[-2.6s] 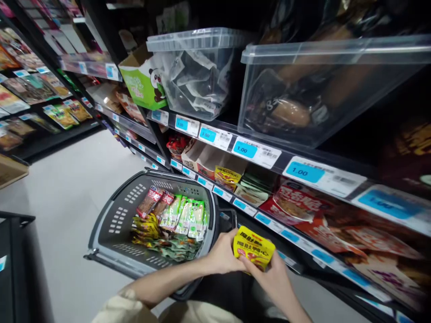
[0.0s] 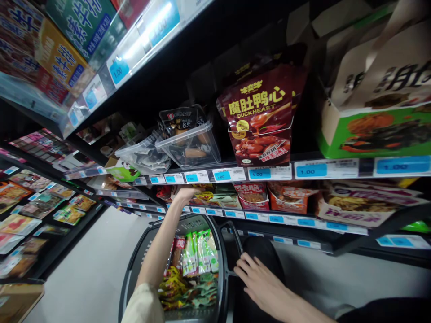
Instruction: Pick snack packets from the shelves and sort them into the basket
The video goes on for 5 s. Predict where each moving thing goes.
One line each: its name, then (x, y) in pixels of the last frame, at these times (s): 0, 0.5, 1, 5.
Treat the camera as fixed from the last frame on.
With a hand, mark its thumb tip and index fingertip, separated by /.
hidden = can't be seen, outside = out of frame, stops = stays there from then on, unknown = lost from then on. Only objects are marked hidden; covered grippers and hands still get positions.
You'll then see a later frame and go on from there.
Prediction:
right hand: (250, 288)/(233, 271) (246, 285)/(233, 270) (244, 284)/(234, 270) (202, 263)/(200, 258)

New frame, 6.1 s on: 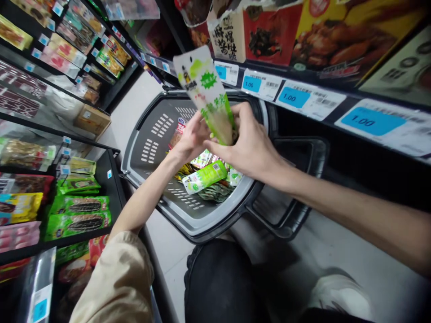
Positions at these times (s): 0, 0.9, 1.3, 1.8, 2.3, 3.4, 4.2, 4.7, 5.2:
green and white bamboo shoot packet: (207, 94) (207, 95) (207, 95) (207, 96) (208, 97) (199, 97) (172, 116) (169, 116) (202, 111)
left hand: (199, 132)/(211, 110) (191, 109)/(199, 123) (191, 109)/(196, 130) (191, 110)/(197, 128) (191, 111)/(197, 126) (189, 100)/(195, 114) (183, 107)/(186, 124) (182, 104)/(183, 124) (201, 112)/(207, 110)

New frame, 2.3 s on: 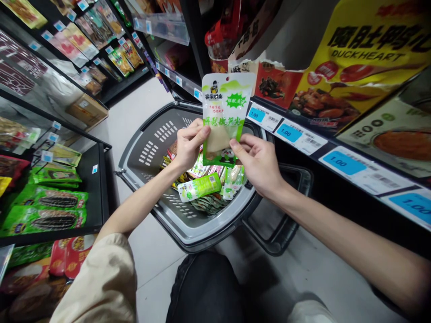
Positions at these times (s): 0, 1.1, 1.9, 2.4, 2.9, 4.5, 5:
green and white bamboo shoot packet: (225, 119) (215, 117) (185, 126) (182, 126) (215, 129) hidden hidden
left hand: (209, 127)/(208, 140) (206, 117)/(208, 129) (197, 121)/(196, 136) (196, 118)/(194, 135) (216, 130)/(218, 127) unknown
right hand: (225, 140)/(230, 150) (229, 136)/(226, 151) (221, 144)/(217, 157) (221, 144)/(216, 156) (213, 157)/(216, 149) unknown

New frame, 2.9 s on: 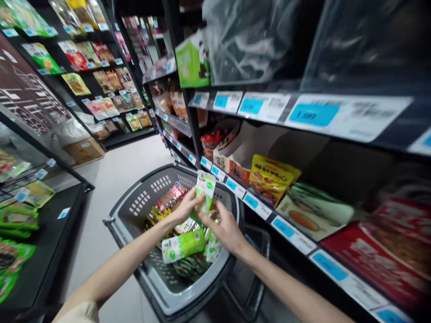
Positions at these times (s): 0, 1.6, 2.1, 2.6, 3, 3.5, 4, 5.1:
green and white bamboo shoot packet: (204, 193) outside hidden hidden hidden hidden hidden hidden
green and white panda snack packet: (183, 245) (183, 245) (183, 245) (183, 245) (183, 245) hidden hidden (266, 280)
left hand: (205, 195)/(206, 191) outside (206, 48)/(208, 26) (147, 14)/(157, 7) (186, 213)/(188, 206) (185, 244)/(196, 227) (191, 219)/(195, 223) (271, 273)/(269, 260)

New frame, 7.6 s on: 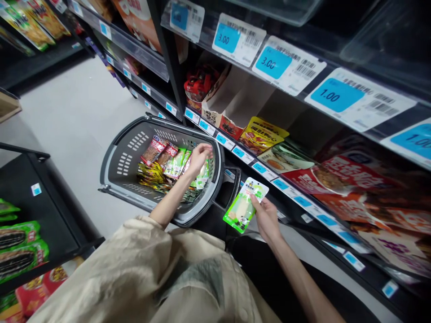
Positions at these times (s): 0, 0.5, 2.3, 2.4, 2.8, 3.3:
green and white snack packet: (202, 176) (202, 176) (202, 156) (199, 149) (172, 122) (171, 121)
left hand: (211, 151)/(213, 149) (203, 172)/(204, 160) (200, 156)/(200, 150) (195, 147)/(193, 144) (165, 130)/(167, 128) (166, 131)/(170, 126)

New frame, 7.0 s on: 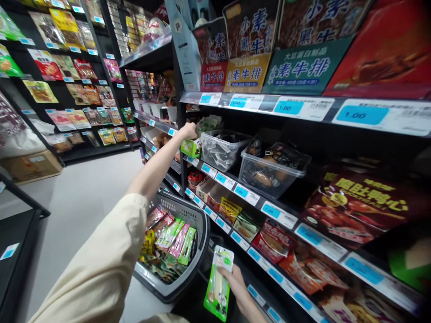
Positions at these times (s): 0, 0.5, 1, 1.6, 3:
green and white panda snack packet: (219, 283) (218, 282) (221, 266) (233, 255) (236, 257)
left hand: (194, 138)/(196, 135) (199, 138)/(201, 131) (199, 132)/(207, 126) (226, 235)/(225, 235) (235, 264)/(233, 258)
right hand: (219, 267)/(217, 264) (217, 267)/(217, 268) (217, 265)/(218, 262) (234, 250)/(234, 249) (234, 258)/(239, 256)

